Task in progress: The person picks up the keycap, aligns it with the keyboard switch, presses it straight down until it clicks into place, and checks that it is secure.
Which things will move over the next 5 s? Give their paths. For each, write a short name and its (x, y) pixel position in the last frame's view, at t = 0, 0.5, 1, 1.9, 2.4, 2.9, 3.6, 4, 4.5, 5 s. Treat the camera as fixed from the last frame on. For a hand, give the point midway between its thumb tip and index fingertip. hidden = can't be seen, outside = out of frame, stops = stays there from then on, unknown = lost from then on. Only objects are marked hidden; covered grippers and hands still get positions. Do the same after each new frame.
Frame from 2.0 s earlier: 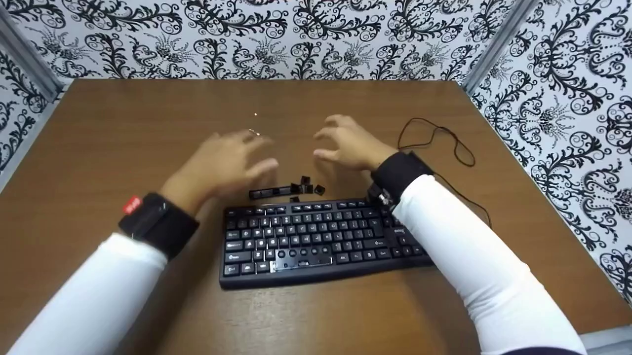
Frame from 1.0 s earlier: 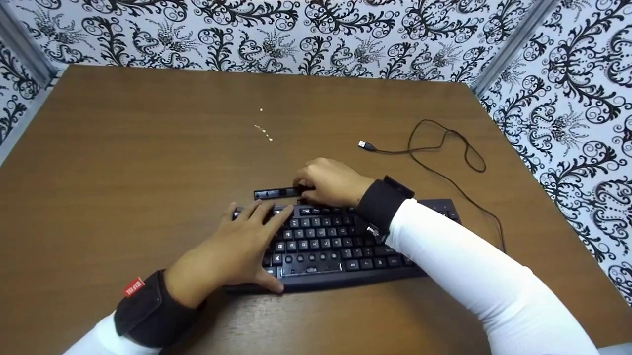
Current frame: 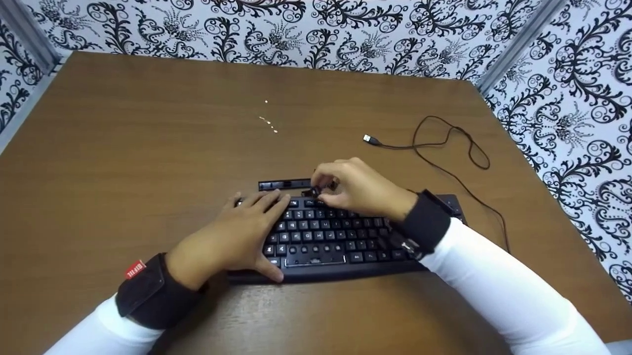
small black keycap: (316, 190) (323, 207) (330, 216) (327, 219) (319, 227) (318, 241) (316, 245) stops
right hand: (317, 195) (321, 215) (329, 224) (328, 224) (318, 232) (318, 247) stops

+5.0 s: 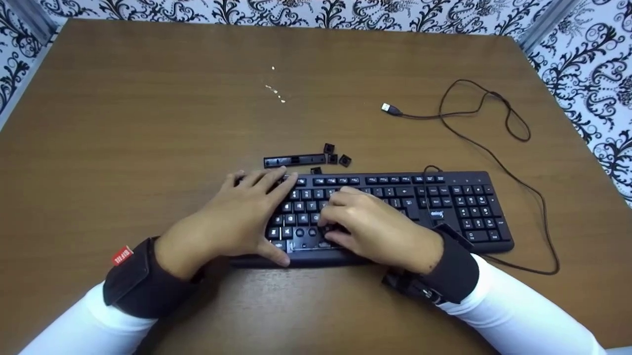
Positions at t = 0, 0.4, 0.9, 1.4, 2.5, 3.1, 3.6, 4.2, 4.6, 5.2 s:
right hand: (325, 235) (325, 238) (323, 236) (324, 236) (353, 193) (337, 147) (328, 147) (323, 157) (331, 155) (337, 145)

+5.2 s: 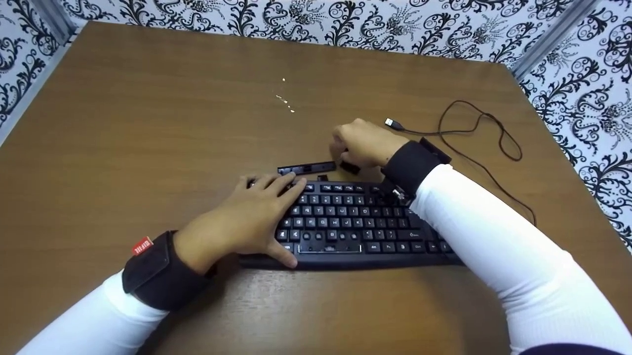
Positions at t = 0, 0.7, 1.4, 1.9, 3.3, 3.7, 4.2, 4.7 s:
small black keycap: (341, 162) (351, 167) (349, 204) (353, 203) (340, 203) (323, 230) (318, 235) (317, 235)
right hand: (344, 155) (353, 175) (350, 208) (346, 208) (339, 210) (323, 235) (320, 240) (316, 239)

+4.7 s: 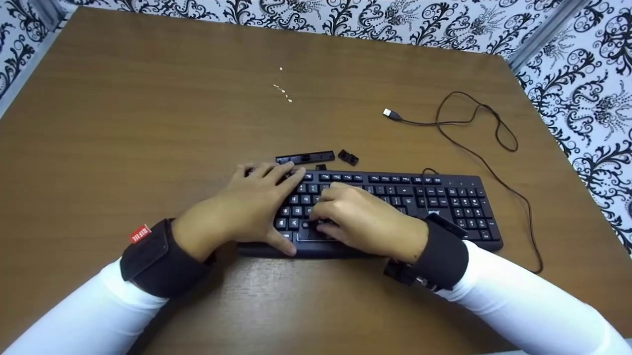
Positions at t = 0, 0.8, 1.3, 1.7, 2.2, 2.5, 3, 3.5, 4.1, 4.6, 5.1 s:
small black keycap: (344, 155) (344, 155) (344, 155) (344, 155) (343, 157) (343, 158) (342, 160) (346, 190) (356, 198) (354, 200) (351, 202)
right hand: (315, 227) (318, 228) (341, 173) (342, 153) (340, 157) (340, 157) (338, 167) (345, 194) (352, 205) (351, 203) (348, 210)

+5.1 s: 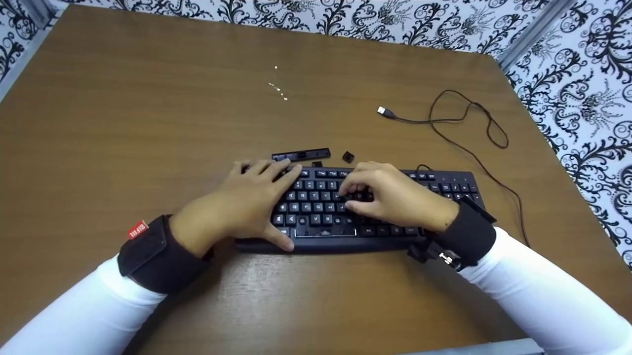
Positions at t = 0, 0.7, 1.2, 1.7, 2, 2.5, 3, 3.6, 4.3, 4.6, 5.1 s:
small black keycap: (347, 198) (352, 200) (338, 212) (343, 220) stops
right hand: (344, 206) (348, 207) (337, 217) (343, 225) (341, 227) (342, 227) (342, 226) (343, 230) (344, 236) (342, 228) (340, 225)

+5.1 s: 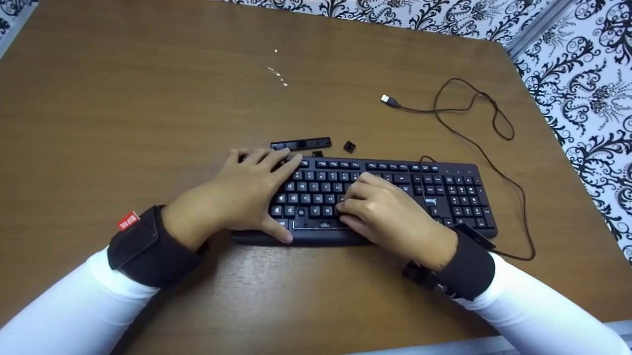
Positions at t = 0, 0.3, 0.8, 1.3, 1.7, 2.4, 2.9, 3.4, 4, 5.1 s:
small black keycap: (350, 147) (350, 147) (350, 147) (350, 147) (348, 146) (344, 149) (349, 172) (353, 187) (353, 193) (356, 200)
right hand: (341, 217) (339, 217) (343, 216) (351, 151) (348, 151) (341, 155) (347, 177) (351, 193) (353, 196) (354, 205)

